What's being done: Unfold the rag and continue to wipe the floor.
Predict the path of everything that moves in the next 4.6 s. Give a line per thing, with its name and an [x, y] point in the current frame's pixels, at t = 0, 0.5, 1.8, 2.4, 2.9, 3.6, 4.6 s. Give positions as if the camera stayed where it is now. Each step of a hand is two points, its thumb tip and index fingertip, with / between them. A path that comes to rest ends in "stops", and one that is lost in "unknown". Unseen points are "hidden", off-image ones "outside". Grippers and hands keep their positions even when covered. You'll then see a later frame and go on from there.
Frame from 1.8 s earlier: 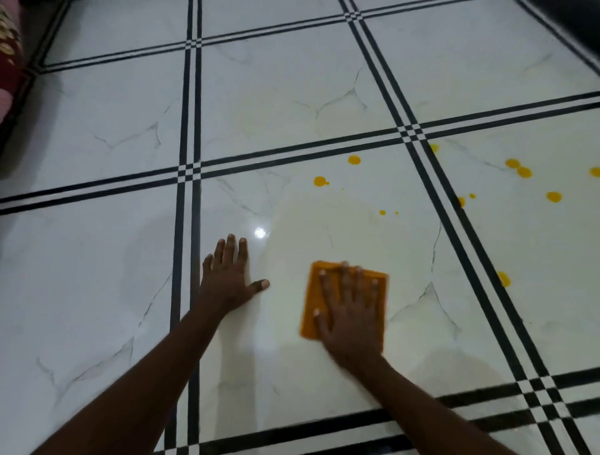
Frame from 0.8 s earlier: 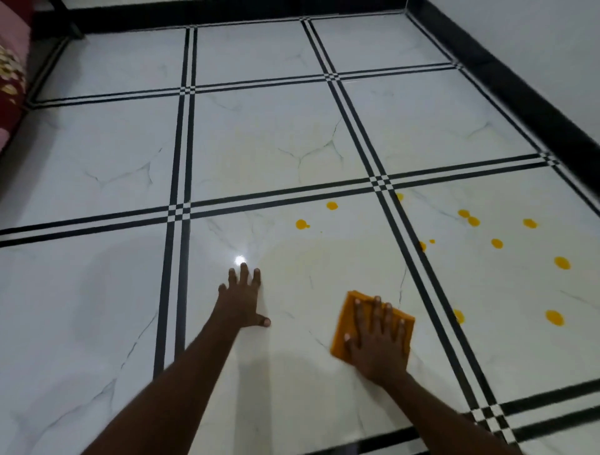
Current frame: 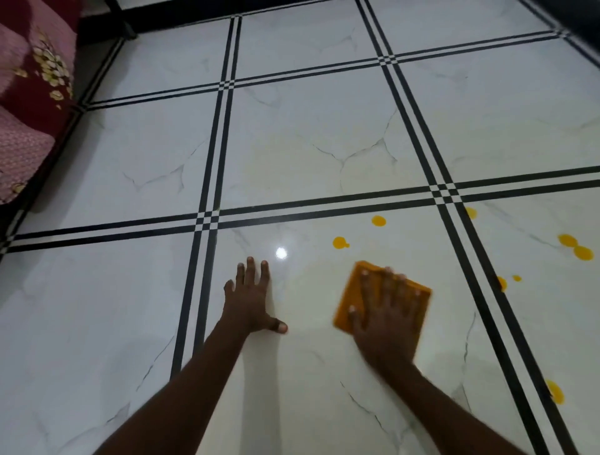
orange rag: [383, 309] [386, 264] [416, 292] [474, 278] [493, 335] [451, 329] [510, 379]
left hand: [287, 327]/[262, 259] [286, 324]/[261, 257] [354, 320]/[317, 257] [370, 323]/[340, 262] [369, 322]/[341, 261] [367, 320]/[342, 267] [396, 329]/[368, 273]
right hand: [354, 308]/[371, 272] [359, 260]/[382, 232] [394, 307]/[386, 269] [447, 279]/[458, 247] [459, 336]/[469, 296] [481, 320]/[492, 324] [465, 361]/[496, 328]

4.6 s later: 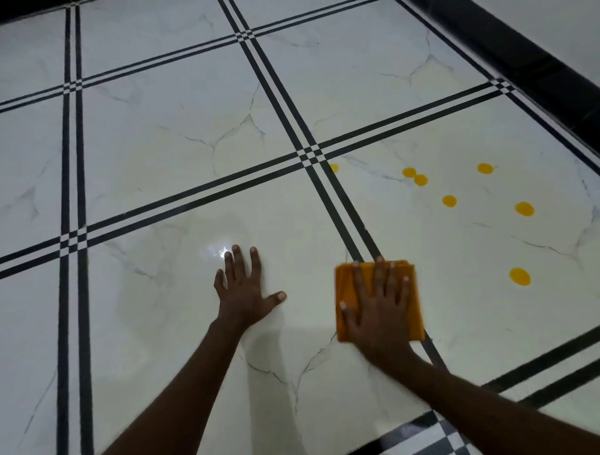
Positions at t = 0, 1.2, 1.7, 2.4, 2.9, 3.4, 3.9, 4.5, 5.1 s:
orange rag: [378, 301] [411, 268] [379, 265] [298, 203] [322, 185] [398, 196] [492, 189] [544, 250] [479, 259]
left hand: [285, 291]/[251, 248] [287, 294]/[265, 242] [293, 279]/[278, 225] [281, 241]/[250, 191] [309, 237]/[281, 185] [360, 229]/[355, 171] [356, 229]/[355, 168] [398, 222]/[397, 162] [397, 235]/[395, 176]
right hand: [343, 299]/[363, 262] [383, 266]/[401, 236] [349, 264]/[363, 229] [266, 212]/[270, 180] [292, 189]/[302, 161] [368, 192]/[383, 164] [462, 177]/[483, 160] [514, 228]/[550, 217] [448, 238]/[485, 225]

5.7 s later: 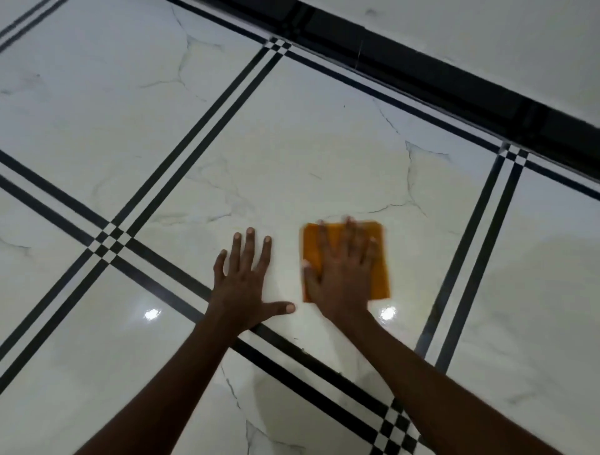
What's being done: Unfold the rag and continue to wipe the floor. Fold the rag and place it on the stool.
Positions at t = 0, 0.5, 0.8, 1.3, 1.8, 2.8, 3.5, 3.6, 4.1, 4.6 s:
orange rag: [344, 262] [344, 274] [404, 253] [368, 222] [420, 214] [177, 198] hidden hidden hidden hidden
left hand: [297, 304]/[265, 235] [272, 302]/[247, 237] [247, 299]/[224, 237] [236, 292]/[207, 238] [299, 281]/[279, 220] [151, 259]/[139, 235] unknown
right hand: [309, 258]/[331, 220] [306, 266]/[334, 228] [371, 239]/[400, 212] [336, 216]/[360, 186] [392, 202]/[421, 179] [168, 194]/[165, 161] unknown

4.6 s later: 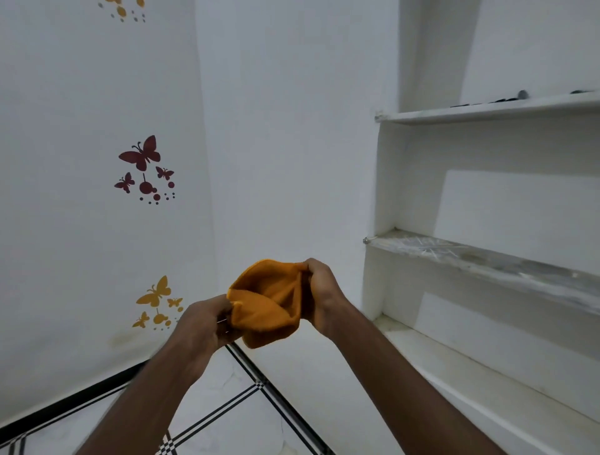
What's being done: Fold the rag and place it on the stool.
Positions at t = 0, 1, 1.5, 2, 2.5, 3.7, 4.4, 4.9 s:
orange rag: [268, 301] [243, 339] [294, 330] [316, 310] [329, 281] [383, 385] hidden hidden
left hand: [233, 299]/[240, 302] [218, 288]/[230, 287] [269, 270]/[272, 265] [235, 261]/[225, 259] [215, 231]/[218, 217] [396, 296]/[375, 332] unknown
right hand: [301, 266]/[287, 277] [267, 285]/[257, 307] [300, 266]/[300, 277] [403, 244]/[397, 240] [421, 211]/[415, 216] [400, 290]/[376, 323] unknown

